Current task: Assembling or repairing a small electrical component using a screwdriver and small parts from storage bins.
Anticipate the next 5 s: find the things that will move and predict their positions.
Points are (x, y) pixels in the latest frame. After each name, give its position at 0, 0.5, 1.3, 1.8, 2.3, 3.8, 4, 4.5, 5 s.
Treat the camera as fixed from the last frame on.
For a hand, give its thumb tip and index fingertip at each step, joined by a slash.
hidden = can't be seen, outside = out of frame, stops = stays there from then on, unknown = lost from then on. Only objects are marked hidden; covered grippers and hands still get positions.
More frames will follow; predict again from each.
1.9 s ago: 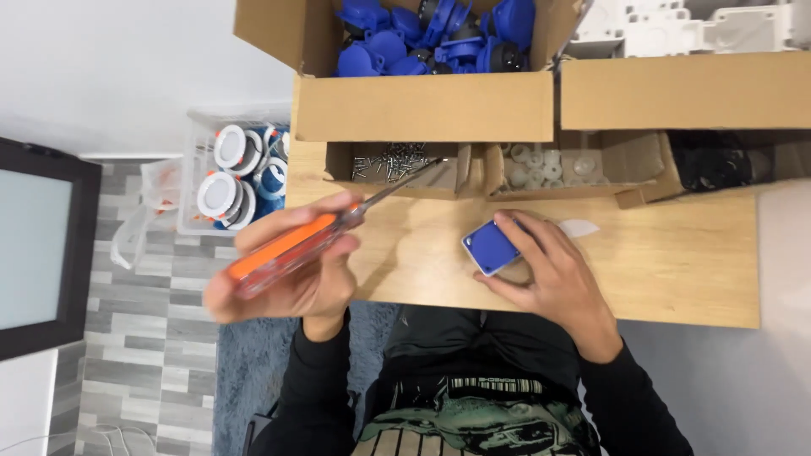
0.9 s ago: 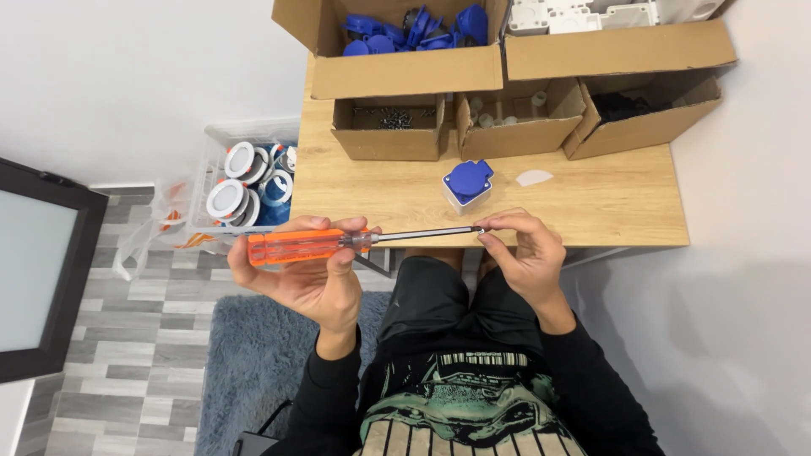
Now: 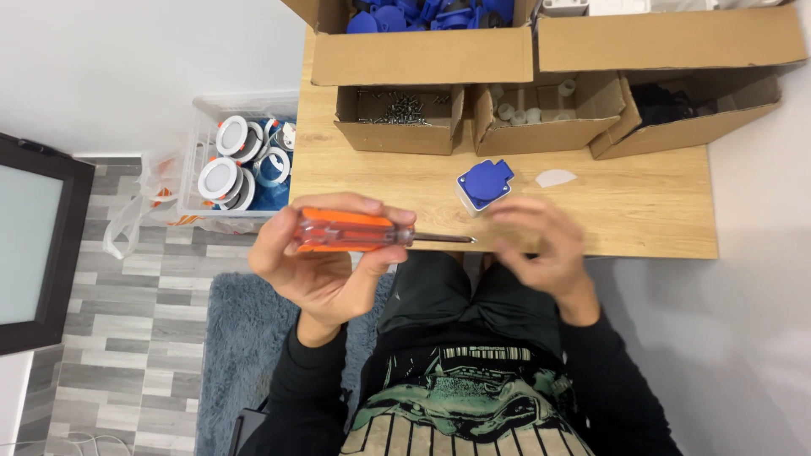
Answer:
orange-handled screwdriver: (378, 233) (442, 159) (505, 164) (500, 164) (488, 158) (501, 155) (497, 157) (489, 153) (489, 154)
small metal screw: (473, 239) hidden hidden (487, 210) (479, 210) hidden (473, 214) stops
left hand: (404, 252)/(279, 210) (467, 177)/(421, 118) (511, 150)/(544, 134) (492, 134)/(543, 102) (484, 125)/(526, 102) (556, 170)/(558, 108) (515, 135)/(553, 95) (521, 154)/(536, 100) (529, 154)/(531, 96)
right hand: (481, 238)/(488, 218) (482, 217)/(480, 164) (485, 207)/(487, 169) stops

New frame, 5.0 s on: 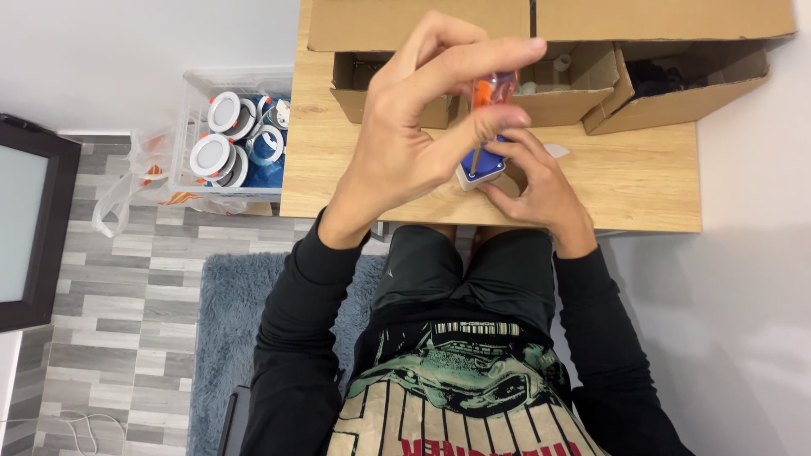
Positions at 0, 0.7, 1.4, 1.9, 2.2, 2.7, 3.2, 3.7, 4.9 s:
orange-handled screwdriver: (488, 108) (490, 108) (486, 100) (492, 106) (488, 109) (491, 118) (491, 109) (488, 107) (411, 101)
left hand: (526, 109)/(531, 46) (495, 88)/(523, 33) (480, 81)/(518, 27) (482, 82)/(532, 36) (497, 93)/(528, 42) (491, 94)/(533, 50) (502, 96)/(525, 39) (489, 84)/(513, 27) (409, 99)/(374, 11)

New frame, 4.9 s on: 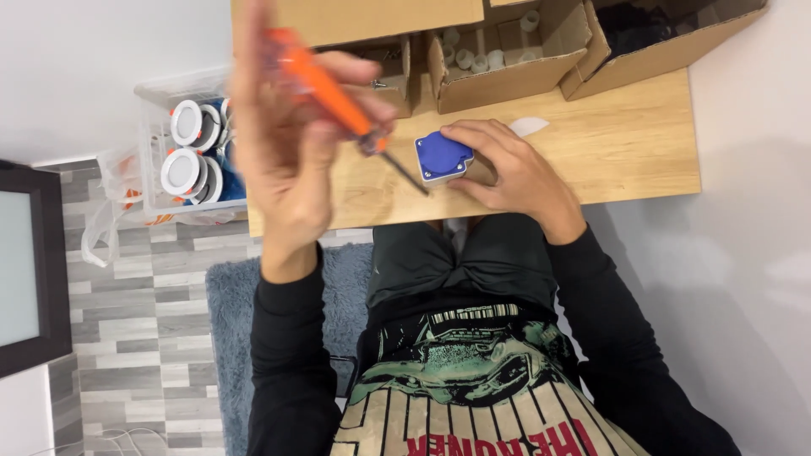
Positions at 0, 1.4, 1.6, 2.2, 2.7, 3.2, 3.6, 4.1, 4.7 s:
orange-handled screwdriver: (348, 114) (386, 156) stops
white socket box with blue lid: (444, 156) (499, 196) (468, 220) (464, 234) (459, 245) (452, 248) (453, 235) (447, 236) (445, 232)
left hand: (333, 124)/(272, 27) (439, 194)/(436, 147) (455, 240)/(453, 168) (465, 282)/(443, 205) (459, 277)/(454, 236) (457, 283)/(445, 210) (460, 274)/(452, 226) (454, 269)/(442, 213) (451, 264)/(434, 188)
right hand: (446, 185)/(445, 129) (494, 217)/(509, 196) (473, 241)/(474, 238) (481, 254)/(482, 182) (497, 271)/(475, 180) (469, 277)/(467, 219) (488, 245)/(467, 188) (474, 267)/(472, 189) (463, 257)/(461, 199)

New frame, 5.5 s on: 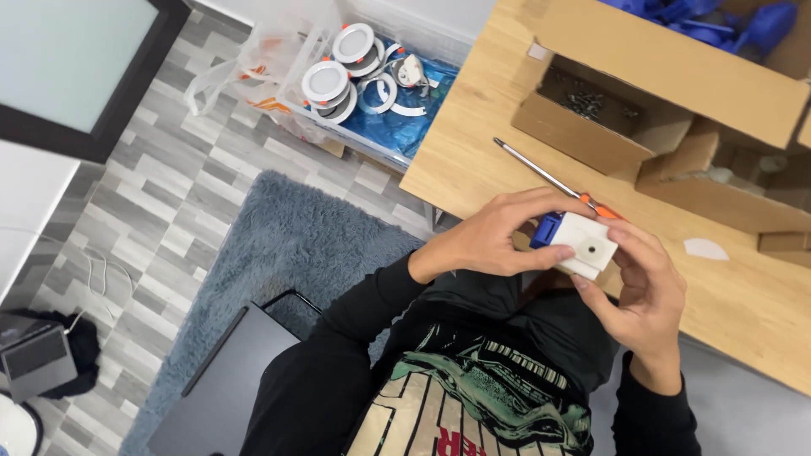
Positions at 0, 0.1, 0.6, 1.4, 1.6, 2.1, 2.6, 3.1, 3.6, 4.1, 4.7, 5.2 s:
white socket box with blue lid: (577, 243) (570, 236) (401, 65) hidden hidden hidden hidden hidden hidden hidden hidden hidden
blue socket with black terminal back: hidden hidden hidden hidden hidden hidden hidden hidden (727, 141) (640, 303) (642, 285) (643, 282)
left hand: (569, 252)/(590, 212) (560, 250)/(582, 205) (410, 90)/(407, 54) (433, 137)/(426, 142) (425, 128)/(426, 112) outside (624, 21)/outside (607, 7)/(602, 2) (696, 187)/(786, 122) (631, 328)/(660, 301) (631, 310)/(658, 274) (633, 307)/(658, 270)
right hand: (579, 276)/(614, 234) (575, 273)/(619, 230) (647, 275)/(695, 252) (627, 263)/(656, 251) (630, 263)/(651, 254) (630, 266)/(649, 256) (630, 268)/(653, 250) (674, 280)/(695, 256) outside outside outside outside

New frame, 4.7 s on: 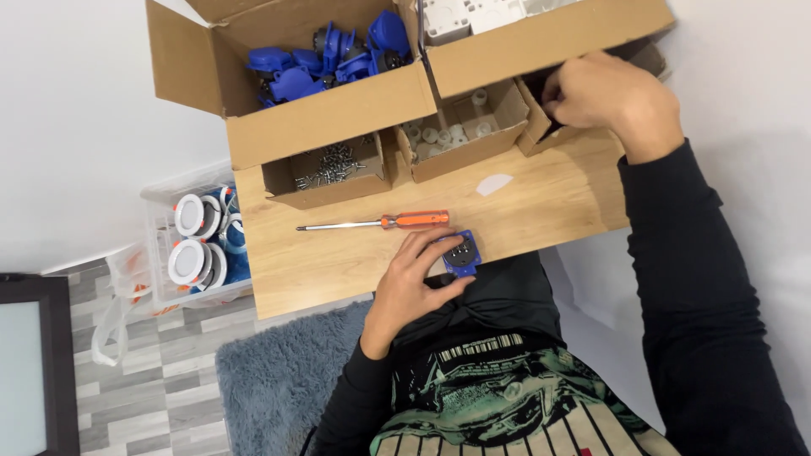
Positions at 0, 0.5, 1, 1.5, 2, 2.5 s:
black rubber gasket: hidden (564, 95) (609, 152) (484, 246) (455, 273) (457, 248)
left hand: (471, 276)/(462, 238) (471, 272)/(460, 236) (468, 275)/(449, 233) (445, 273)/(440, 269) (444, 277)/(449, 282) (444, 267)/(448, 260)
right hand: (566, 102)/(562, 115) (590, 102)/(569, 71) (620, 158)/(635, 150) (501, 251)/(514, 223) (476, 282)/(480, 265) (479, 255)/(478, 257)

